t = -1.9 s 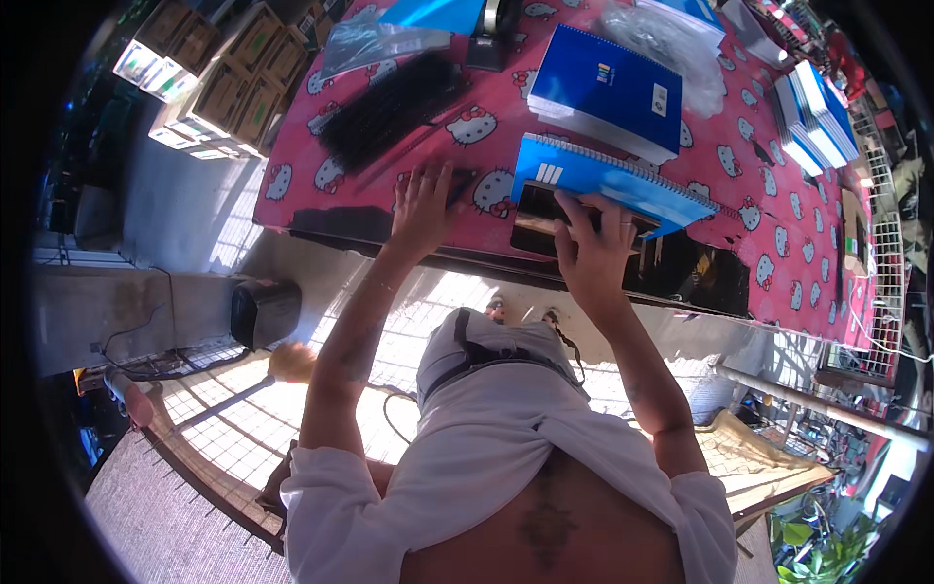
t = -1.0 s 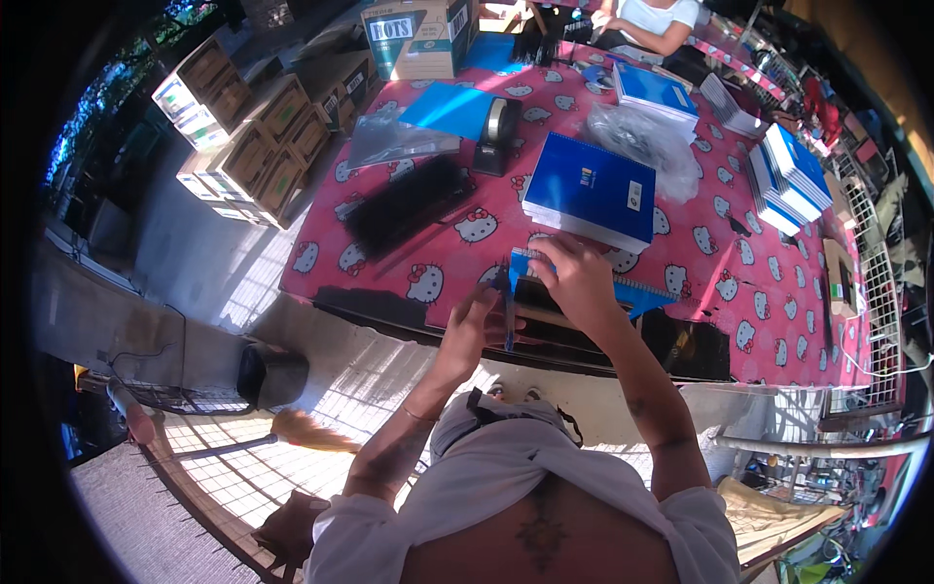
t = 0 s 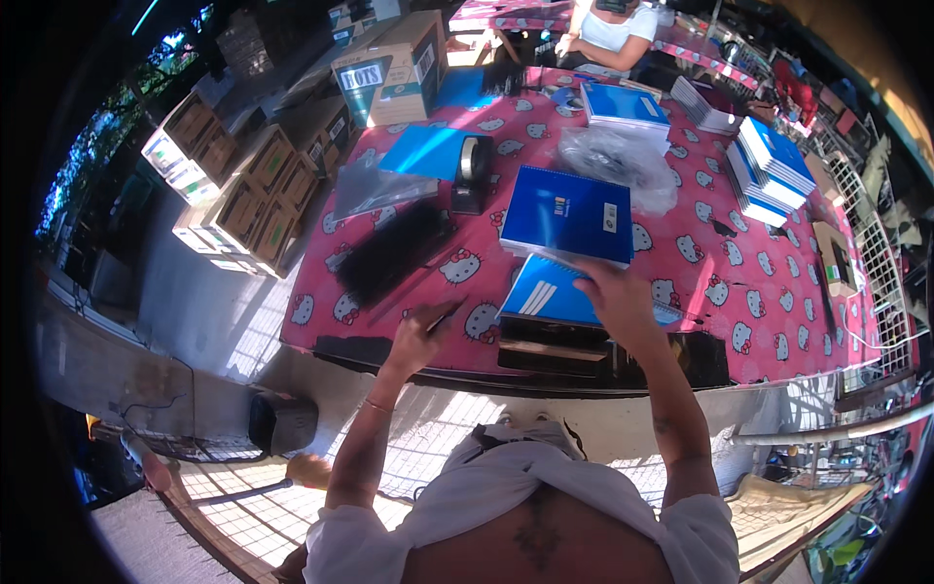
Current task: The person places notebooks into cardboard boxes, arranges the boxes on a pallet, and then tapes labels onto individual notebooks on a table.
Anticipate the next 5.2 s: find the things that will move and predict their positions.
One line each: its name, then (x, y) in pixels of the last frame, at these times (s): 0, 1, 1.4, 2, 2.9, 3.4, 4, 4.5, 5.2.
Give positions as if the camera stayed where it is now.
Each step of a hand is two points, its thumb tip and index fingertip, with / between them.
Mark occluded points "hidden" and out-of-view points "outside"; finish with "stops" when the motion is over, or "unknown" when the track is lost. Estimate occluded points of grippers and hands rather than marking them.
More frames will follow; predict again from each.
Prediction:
light blue spiral notebook: (572, 292) (709, 313) stops
dark blue spiral notebook: (569, 213) (580, 209) (581, 208) (572, 205) (649, 273) (599, 281) (575, 302) (602, 305) (605, 306)
left hand: (448, 328)/(453, 310) (560, 246)/(565, 237) (564, 236)/(564, 231) (571, 232)/(570, 227) (585, 250)/(596, 225) (550, 291)/(547, 272) (451, 252)/(446, 246) (499, 285)/(505, 268) (504, 272)/(500, 262)
right hand: (584, 277)/(588, 257) (631, 274)/(629, 259) (626, 270)/(628, 251) (630, 221)/(637, 219) (661, 314)/(667, 299) (614, 321)/(633, 302) (643, 303)/(665, 279) (532, 279)/(531, 266) (533, 277)/(531, 269)

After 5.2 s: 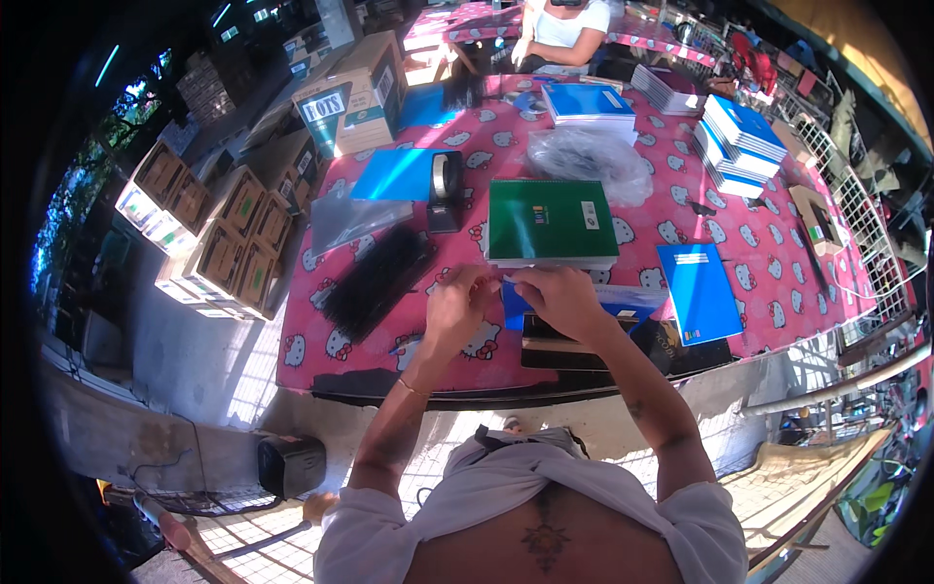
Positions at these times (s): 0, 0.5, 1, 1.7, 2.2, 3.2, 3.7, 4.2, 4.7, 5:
dark blue spiral notebook: (598, 304) (595, 302) (586, 302) (573, 294) (583, 297) (578, 297) (594, 297) (588, 302) (572, 296) (566, 301)
left hand: (492, 284)/(487, 275) (514, 291)/(516, 268) (519, 290)/(517, 276) (524, 285)/(515, 260) (550, 308)/(536, 265) (570, 301)/(551, 250) (580, 339)/(573, 296) (585, 302)/(577, 266) (585, 333)/(583, 287) (612, 329)/(606, 281)
right hand: (523, 286)/(520, 278) (528, 289)/(522, 274) (535, 295)/(527, 282) (554, 292)/(545, 278) (568, 287)/(557, 271) (585, 295)/(575, 268) (628, 299)/(642, 248) (616, 311)/(610, 291) stops

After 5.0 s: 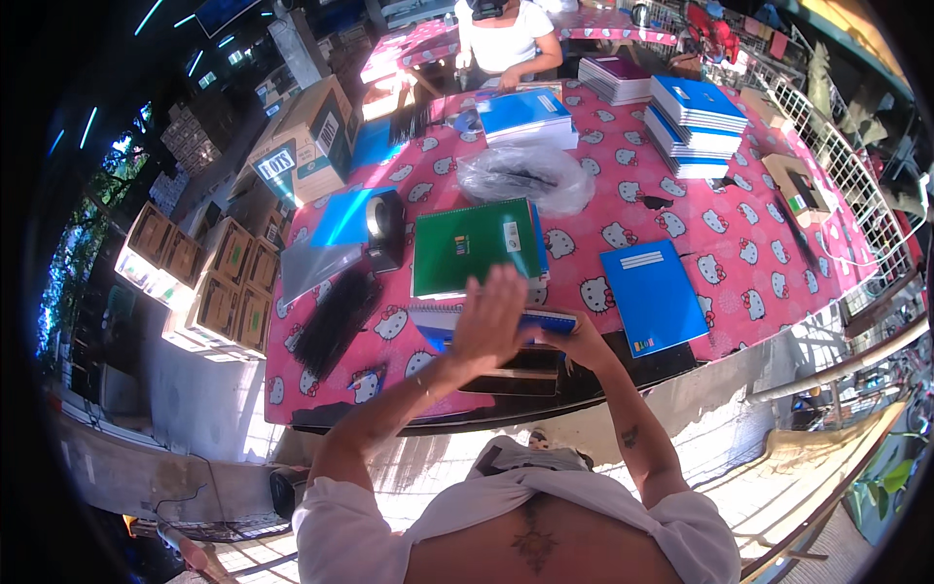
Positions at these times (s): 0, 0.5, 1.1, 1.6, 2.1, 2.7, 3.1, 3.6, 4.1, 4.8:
dark blue spiral notebook: (493, 327) (480, 326) (517, 329) (535, 349) (544, 321) (522, 322) (675, 243) (658, 279) stops
green spiral notebook: (476, 248) (476, 248) (476, 248) (476, 248) (476, 248) (476, 248) (476, 248) (491, 248) (527, 275) (504, 329)
blue-handled pliers: (371, 380) (371, 380) (371, 380) (401, 381) (446, 383) (422, 352) (406, 369) (390, 387) stops
left hand: (537, 353)/(527, 303) (557, 354)/(551, 307) (497, 335)/(467, 290) (391, 381)/(382, 358) (422, 368)/(442, 364) (423, 361)/(424, 343) (434, 316)/(428, 293) (479, 296)/(488, 278) (468, 304)/(464, 271) (458, 344)/(441, 321)
right hand: (538, 333)/(531, 309) (538, 332)/(534, 316) (549, 357)/(551, 331) (503, 413)/(494, 385) (453, 323)/(460, 313) (484, 323)/(483, 310) (686, 208)/(678, 197) (565, 271)/(549, 272) (588, 305)/(582, 288) (552, 336)/(565, 304)

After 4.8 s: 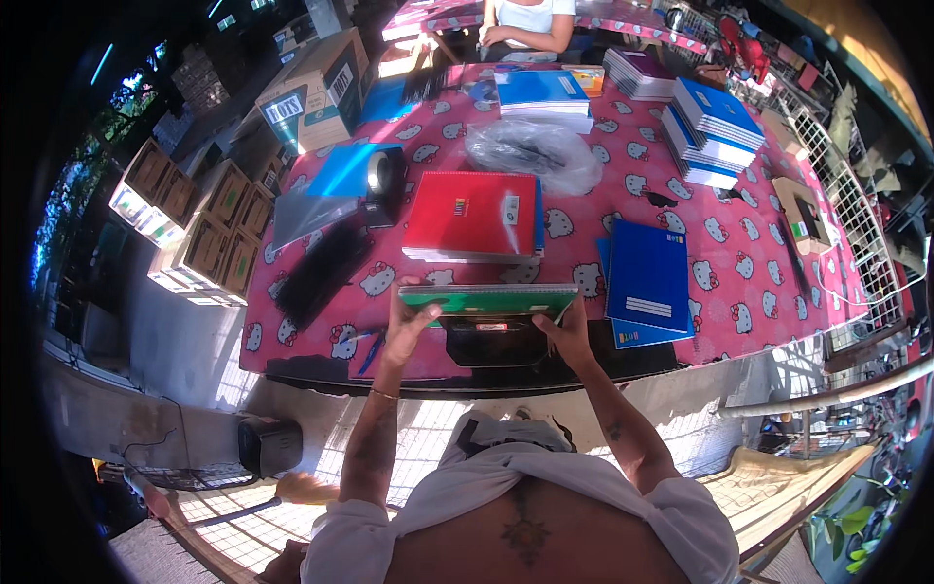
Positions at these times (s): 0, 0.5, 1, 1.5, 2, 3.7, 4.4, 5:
green spiral notebook: (489, 301) (492, 302) (492, 302) (500, 303) (510, 300) (505, 294) (485, 294) (493, 294)
left hand: (440, 310)/(426, 285) (343, 280)/(333, 272) (342, 273)/(340, 261) (357, 287)/(357, 272) (402, 305)/(402, 290) (449, 297)/(410, 257) (463, 292)/(442, 260) (487, 312)/(461, 268)

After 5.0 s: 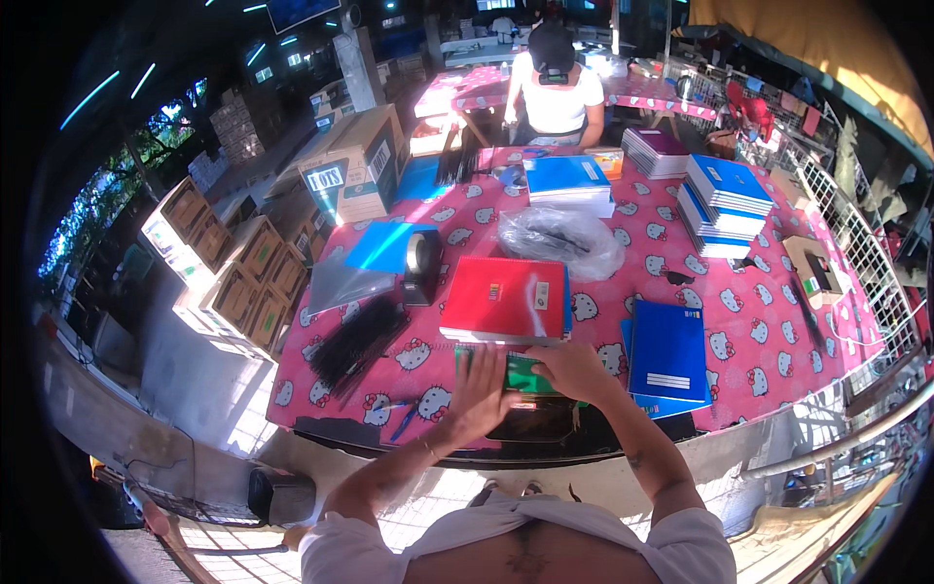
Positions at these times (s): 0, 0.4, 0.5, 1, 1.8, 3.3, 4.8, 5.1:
green spiral notebook: (525, 374) (526, 374) (527, 373) (526, 374) (511, 371) (536, 387) (663, 366) (663, 366)
blue-handled pliers: (403, 416) (403, 416) (403, 416) (403, 416) (403, 416) (418, 405) (399, 400) (399, 400)
left hand: (520, 390)/(497, 350) (531, 380)/(505, 334) (536, 389)/(511, 340) (550, 401)/(539, 359) (573, 393)/(565, 343) (392, 386)/(413, 392) (497, 334)/(502, 321) (497, 326)/(502, 317)
right hand: (534, 372)/(529, 359) (531, 372)/(528, 341) (535, 377)/(530, 340) (567, 386)/(562, 367) (562, 384)/(558, 369) (474, 364)/(477, 349) (583, 348)/(589, 324) (566, 342)/(568, 327)

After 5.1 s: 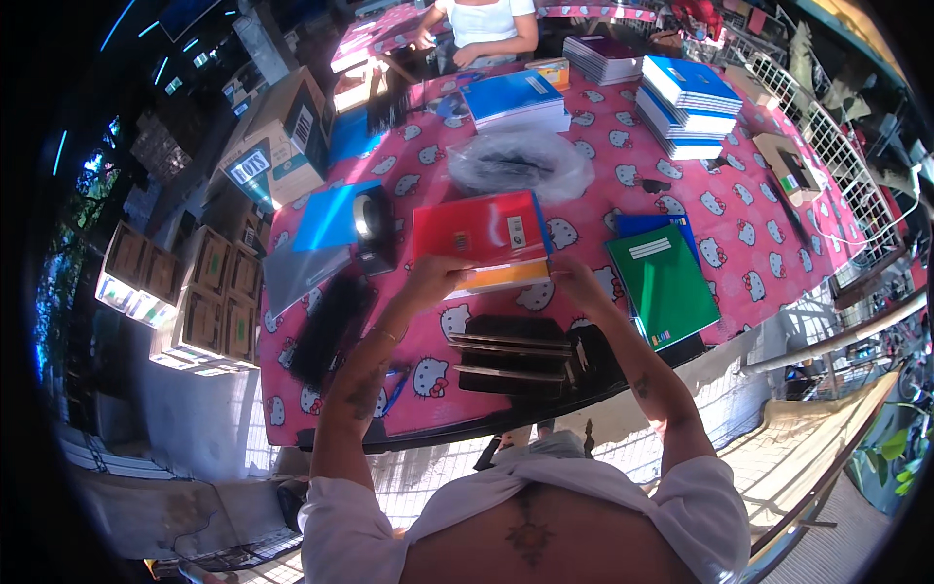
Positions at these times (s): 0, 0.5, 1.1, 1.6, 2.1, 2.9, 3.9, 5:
red spiral notebook: (479, 234) (516, 283) (567, 321) (515, 325) (517, 352) (527, 341) (524, 345) (534, 339)
left hand: (474, 276)/(476, 265) (492, 340)/(497, 322) (497, 323)/(501, 306) (467, 334)/(457, 311) (366, 309)/(362, 304) (422, 327)/(424, 320) (437, 328)/(436, 306) (468, 350)/(439, 310)
right hand: (551, 276)/(549, 259) (561, 279)/(551, 264) (619, 341)/(617, 330) (551, 350)/(557, 330) (463, 342)/(460, 309) (452, 323)/(449, 313) (458, 326)/(449, 315) (467, 322)/(462, 311)

